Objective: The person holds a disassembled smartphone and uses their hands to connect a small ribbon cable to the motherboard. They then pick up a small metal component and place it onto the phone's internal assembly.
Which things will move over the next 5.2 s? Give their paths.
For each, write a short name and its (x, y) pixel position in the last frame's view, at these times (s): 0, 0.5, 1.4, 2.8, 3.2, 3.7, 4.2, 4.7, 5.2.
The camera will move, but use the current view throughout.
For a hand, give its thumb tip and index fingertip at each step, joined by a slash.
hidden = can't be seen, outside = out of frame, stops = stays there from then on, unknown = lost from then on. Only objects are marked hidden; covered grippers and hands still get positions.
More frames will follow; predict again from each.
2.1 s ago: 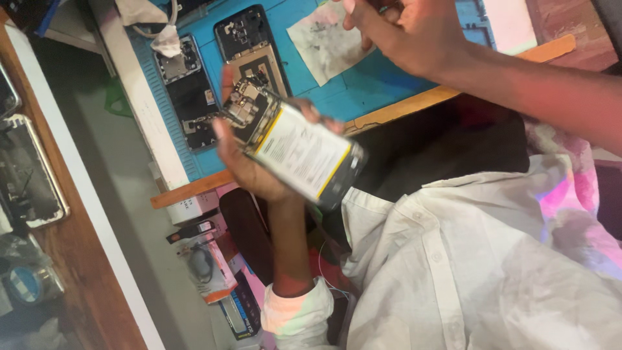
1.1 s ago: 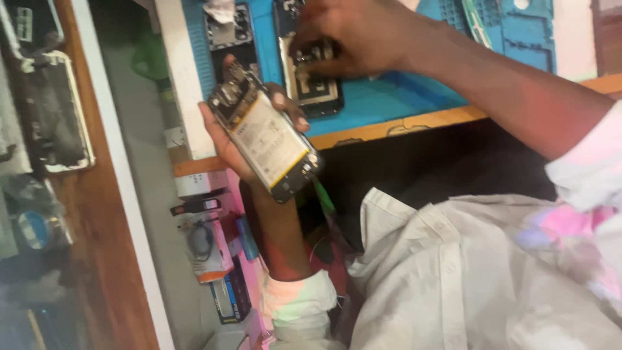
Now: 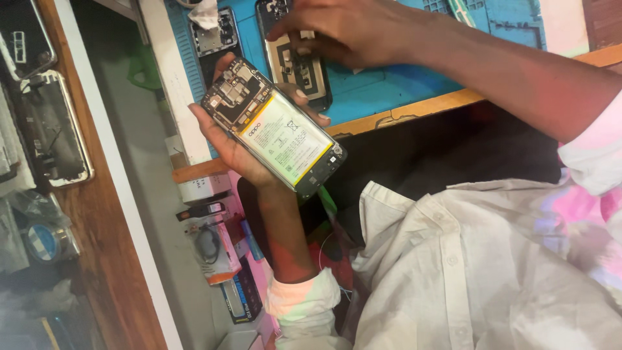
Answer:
opened Oppo smartphone with white battery: (274, 127) (283, 127) (300, 141) (306, 149) (309, 151) (314, 150) (316, 150) (319, 150) (321, 146)
small ribbon cable part: hidden (303, 18) (293, 56) (280, 83) (281, 94) hidden hidden hidden (300, 89)
left hand: (192, 109)/(231, 56) (196, 110)/(244, 61) (223, 96)/(279, 62) (235, 103)/(273, 64) (240, 106)/(257, 67) (248, 103)/(266, 67) (251, 105)/(269, 68) (259, 104)/(272, 67) (260, 97)/(275, 62)
right hand: (240, 58)/(191, 31) (189, 37)/(189, 21) (229, 58)/(225, 58) (237, 81)/(210, 62) (236, 113)/(223, 100) (242, 120)/(222, 106) (249, 120)/(225, 108) (253, 116)/(228, 102) (259, 103)/(229, 94)

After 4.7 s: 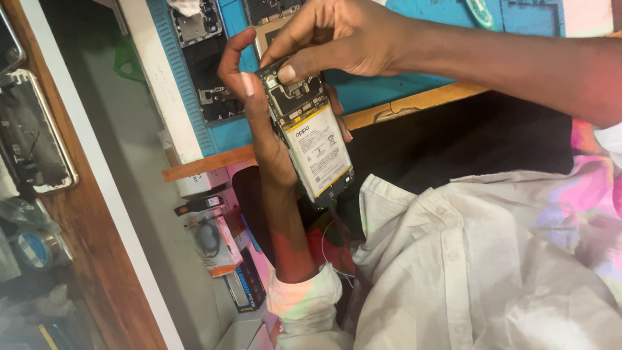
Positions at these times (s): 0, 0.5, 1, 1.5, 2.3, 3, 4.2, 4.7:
left hand: (239, 81)/(253, 40) (239, 73)/(256, 35) (242, 70)/(261, 33) (242, 70)/(261, 33) (243, 70)/(262, 35) (239, 65)/(258, 30) (245, 65)/(262, 32) (241, 68)/(260, 34)
right hand: (230, 93)/(203, 80) (235, 79)/(204, 70) (236, 81)/(210, 61) (241, 78)/(214, 58) (230, 78)/(206, 65) (223, 80)/(203, 68) (233, 70)/(203, 63) (216, 68)/(201, 70)

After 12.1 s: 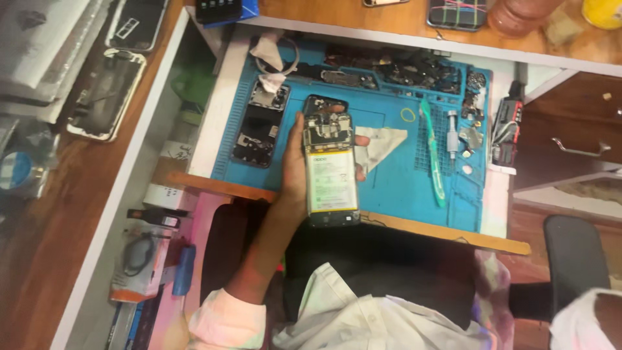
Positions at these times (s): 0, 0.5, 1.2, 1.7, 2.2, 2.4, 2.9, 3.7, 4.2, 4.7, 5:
opened Oppo smartphone with white battery: (330, 169) (329, 166) (324, 168) (318, 169) (258, 152) (244, 141) (263, 149) (275, 162) (294, 176) (296, 184) (297, 185)
small square metal component: hidden hidden hidden hidden hidden hidden hidden (315, 113) (306, 142) (300, 152) (305, 149)
left hand: (295, 115)/(342, 108) (291, 112)/(338, 106) (279, 115)/(327, 106) (301, 127)/(317, 115) (222, 111)/(247, 106) (202, 105)/(236, 98) (221, 102)/(257, 99) (231, 105)/(275, 94) (263, 116)/(308, 114) (272, 126)/(316, 127) (274, 126)/(318, 126)

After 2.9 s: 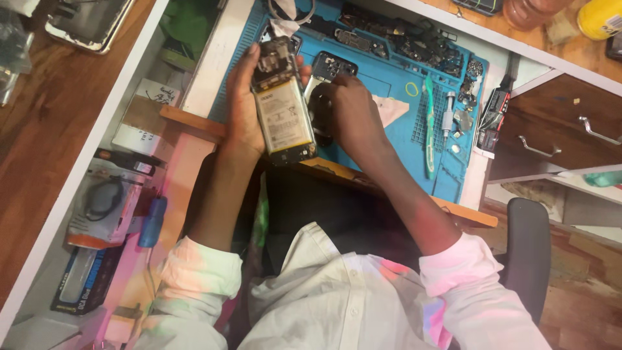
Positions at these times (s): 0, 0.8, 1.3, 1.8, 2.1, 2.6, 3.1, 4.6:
opened Oppo smartphone with white battery: (282, 102) (295, 117) (312, 135) (315, 142) (315, 143) (319, 140) (326, 137) (323, 136)
small square metal component: hidden (340, 74) (334, 99) (324, 110) (328, 108) (327, 106) (336, 104) (335, 102)
left hand: (249, 43)/(283, 49) (260, 48)/(308, 45) (292, 67)/(336, 73) (302, 78)/(343, 87) (304, 78)/(344, 86) (312, 97)/(324, 68) (333, 102)/(347, 77) (331, 98)/(335, 69)
right hand: (322, 113)/(321, 100) (342, 79)/(341, 73) (336, 107)/(345, 93) (334, 112)/(333, 100) (329, 117)/(335, 97) (333, 115)/(337, 79) (340, 110)/(349, 79) (338, 108)/(347, 73)

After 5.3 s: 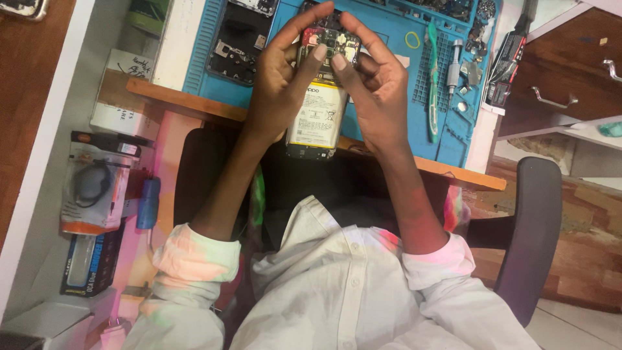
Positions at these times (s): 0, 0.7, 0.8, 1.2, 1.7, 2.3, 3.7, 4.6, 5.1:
left hand: (324, 50)/(327, 6) (327, 52)/(328, 12) (327, 50)/(330, 7) (323, 51)/(320, 2) (327, 55)/(317, 6) (320, 51)/(309, 4) (319, 58)/(296, 2) stops
right hand: (335, 62)/(346, 16) (333, 64)/(342, 18) (332, 65)/(341, 18) (332, 65)/(342, 20) (333, 65)/(343, 21) (333, 65)/(341, 20) (331, 68)/(340, 22) stops

